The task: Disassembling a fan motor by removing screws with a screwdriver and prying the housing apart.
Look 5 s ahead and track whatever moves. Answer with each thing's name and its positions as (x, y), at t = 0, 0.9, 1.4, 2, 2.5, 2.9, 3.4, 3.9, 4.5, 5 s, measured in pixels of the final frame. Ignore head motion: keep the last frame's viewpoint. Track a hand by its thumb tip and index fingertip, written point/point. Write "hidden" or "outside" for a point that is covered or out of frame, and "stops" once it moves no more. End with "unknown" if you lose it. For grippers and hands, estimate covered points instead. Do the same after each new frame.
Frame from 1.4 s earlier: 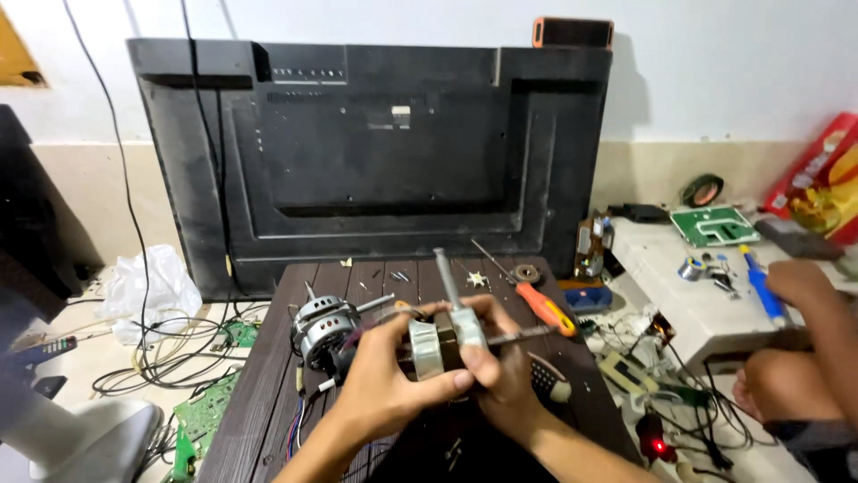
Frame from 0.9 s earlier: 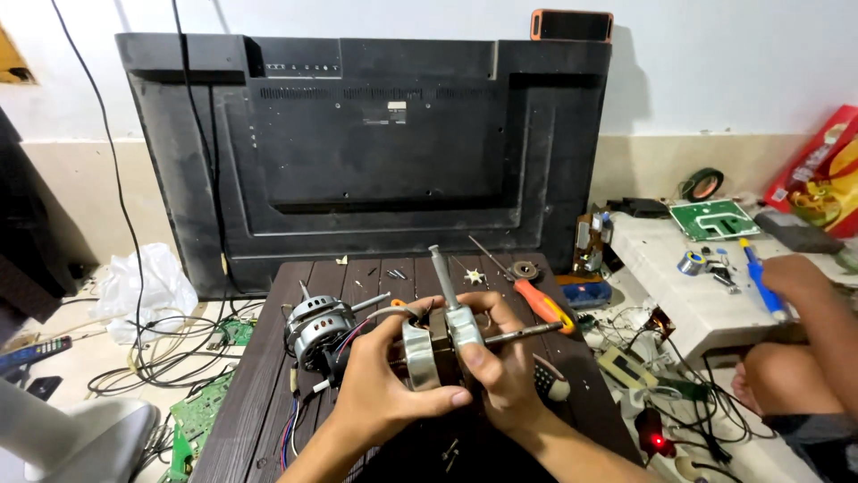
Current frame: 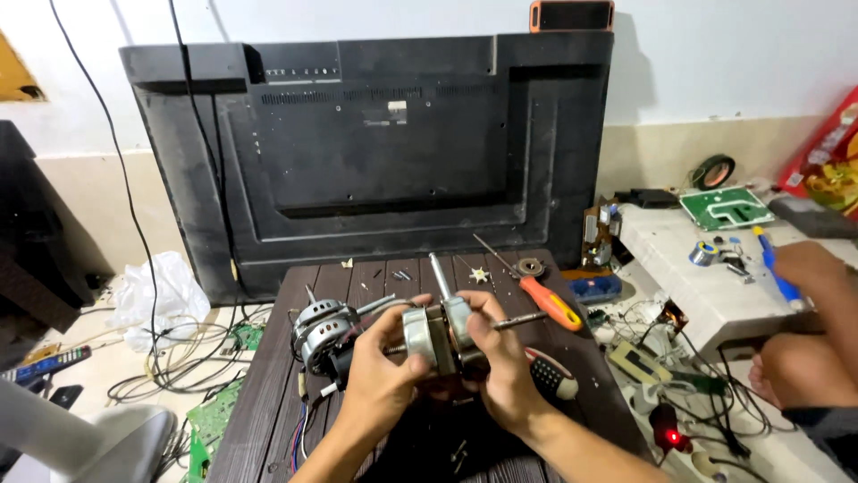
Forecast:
left hand: (435, 370)/(433, 305) (470, 396)/(432, 307) (458, 388)/(419, 312) (451, 392)/(426, 302) (456, 382)/(441, 321) (427, 359)/(441, 333) (449, 372)/(435, 323) (471, 388)/(428, 318) (469, 394)/(431, 321) (464, 391)/(428, 316)
right hand: (477, 322)/(449, 304) (471, 346)/(463, 295) (467, 353)/(454, 295) (446, 367)/(452, 299) (464, 329)/(452, 296) (453, 338)/(444, 296) (467, 353)/(445, 299) (465, 346)/(448, 296) (461, 359)/(449, 299) (452, 363)/(441, 298)

